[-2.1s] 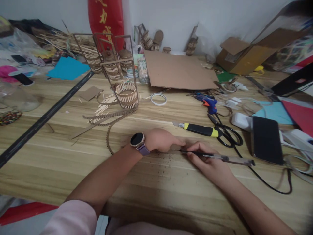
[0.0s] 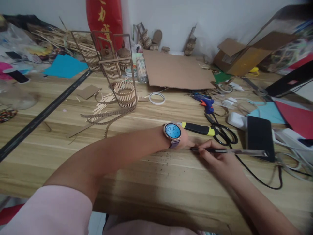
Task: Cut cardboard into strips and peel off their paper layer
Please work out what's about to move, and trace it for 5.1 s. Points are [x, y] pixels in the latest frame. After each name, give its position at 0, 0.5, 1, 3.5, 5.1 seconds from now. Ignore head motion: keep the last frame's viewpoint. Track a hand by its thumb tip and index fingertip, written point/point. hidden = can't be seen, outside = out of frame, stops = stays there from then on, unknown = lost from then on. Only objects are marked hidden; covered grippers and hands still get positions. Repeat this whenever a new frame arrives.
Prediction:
black and clear pen: [230, 151] [261, 176] [228, 166] [165, 152] [175, 151]
right hand: [197, 148]/[200, 152] [220, 148]/[217, 145] [203, 150]/[199, 145] [144, 148]/[144, 150] [153, 149]/[154, 151]

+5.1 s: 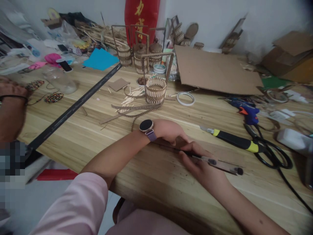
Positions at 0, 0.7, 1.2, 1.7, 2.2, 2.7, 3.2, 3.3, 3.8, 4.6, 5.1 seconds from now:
black and clear pen: [209, 161] [225, 166] [196, 160] [191, 160] [186, 158] [187, 159] [209, 160] [218, 161] [266, 170] [230, 131] [219, 119]
right hand: [181, 152]/[181, 154] [189, 154]/[186, 153] [170, 151]/[168, 150] [169, 150]/[167, 149] [167, 150]/[165, 150] [166, 150]/[164, 148] [181, 152]/[180, 154] [188, 153]/[186, 156] [218, 161]/[220, 164] [240, 145]/[248, 150] [227, 127]/[229, 126]

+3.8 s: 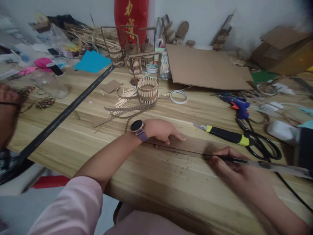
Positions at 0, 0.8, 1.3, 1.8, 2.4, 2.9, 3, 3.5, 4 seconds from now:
black and clear pen: [252, 163] [220, 127] [210, 116] [213, 112] stops
yellow and black utility knife: [223, 134] [223, 134] [223, 134] [248, 136] [251, 151] [246, 157] [243, 156] [240, 156] [240, 157]
narrow cardboard strip: [187, 145] [191, 145] [191, 140] [193, 139] [196, 132] [196, 127] stops
left hand: [167, 143]/[184, 141] [178, 148]/[184, 141] [177, 139]/[180, 137] [177, 136]/[180, 136] [183, 145]/[180, 138] [178, 153]/[177, 135] stops
right hand: [211, 157]/[213, 160] [230, 140]/[239, 144] [219, 123]/[221, 122] [225, 130]/[223, 129] [231, 142]/[228, 133] [226, 150]/[222, 138] [224, 150]/[221, 139] [223, 150]/[219, 139] [223, 151]/[216, 141]

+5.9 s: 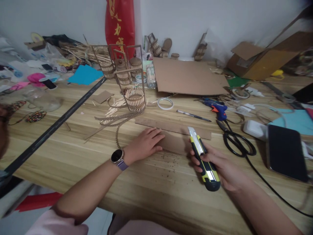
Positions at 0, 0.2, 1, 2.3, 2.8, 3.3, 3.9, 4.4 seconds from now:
yellow and black utility knife: [203, 160] [205, 162] [204, 164] [188, 151] [185, 151] [182, 149] stops
left hand: [162, 148]/[164, 136] [162, 148]/[164, 136] [161, 148]/[163, 136] [171, 132]/[169, 121] [172, 133]/[169, 121] stops
right hand: [199, 158]/[193, 146] [199, 160]/[193, 148] [197, 162]/[192, 150] [177, 149]/[178, 150] [177, 149]/[176, 149] [180, 147]/[176, 148] [186, 148]/[179, 150] [188, 150]/[182, 153]

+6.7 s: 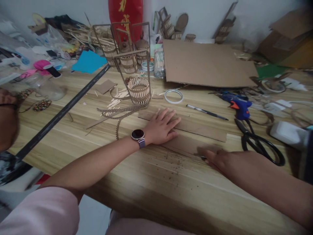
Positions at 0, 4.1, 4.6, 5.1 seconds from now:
yellow and black utility knife: hidden [253, 176] [190, 151] [191, 152]
left hand: [178, 135]/[179, 119] [176, 133]/[172, 130] [176, 130]/[174, 127] [176, 130]/[174, 127]

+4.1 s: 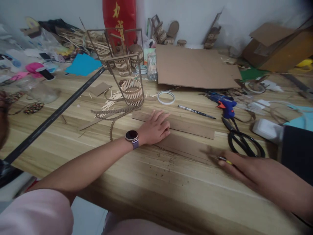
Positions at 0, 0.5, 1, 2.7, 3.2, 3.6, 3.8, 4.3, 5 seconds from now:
yellow and black utility knife: [237, 170] [182, 149] [183, 150] hidden hidden hidden [254, 187] [246, 195] [219, 163]
wide cardboard strip: [170, 142] [170, 142] [170, 142] [170, 142] [170, 142] [170, 142] [170, 144] [171, 136] [159, 139]
left hand: [168, 132]/[165, 130] [168, 130]/[166, 127] [168, 130]/[166, 127] [167, 131]/[164, 130] [166, 131]/[164, 130] [171, 143]/[168, 133] [168, 155]/[171, 138] [169, 129]/[168, 129] [151, 145]/[150, 150]
right hand: [223, 159]/[223, 165] [173, 147]/[179, 150] [175, 148]/[180, 151] unknown

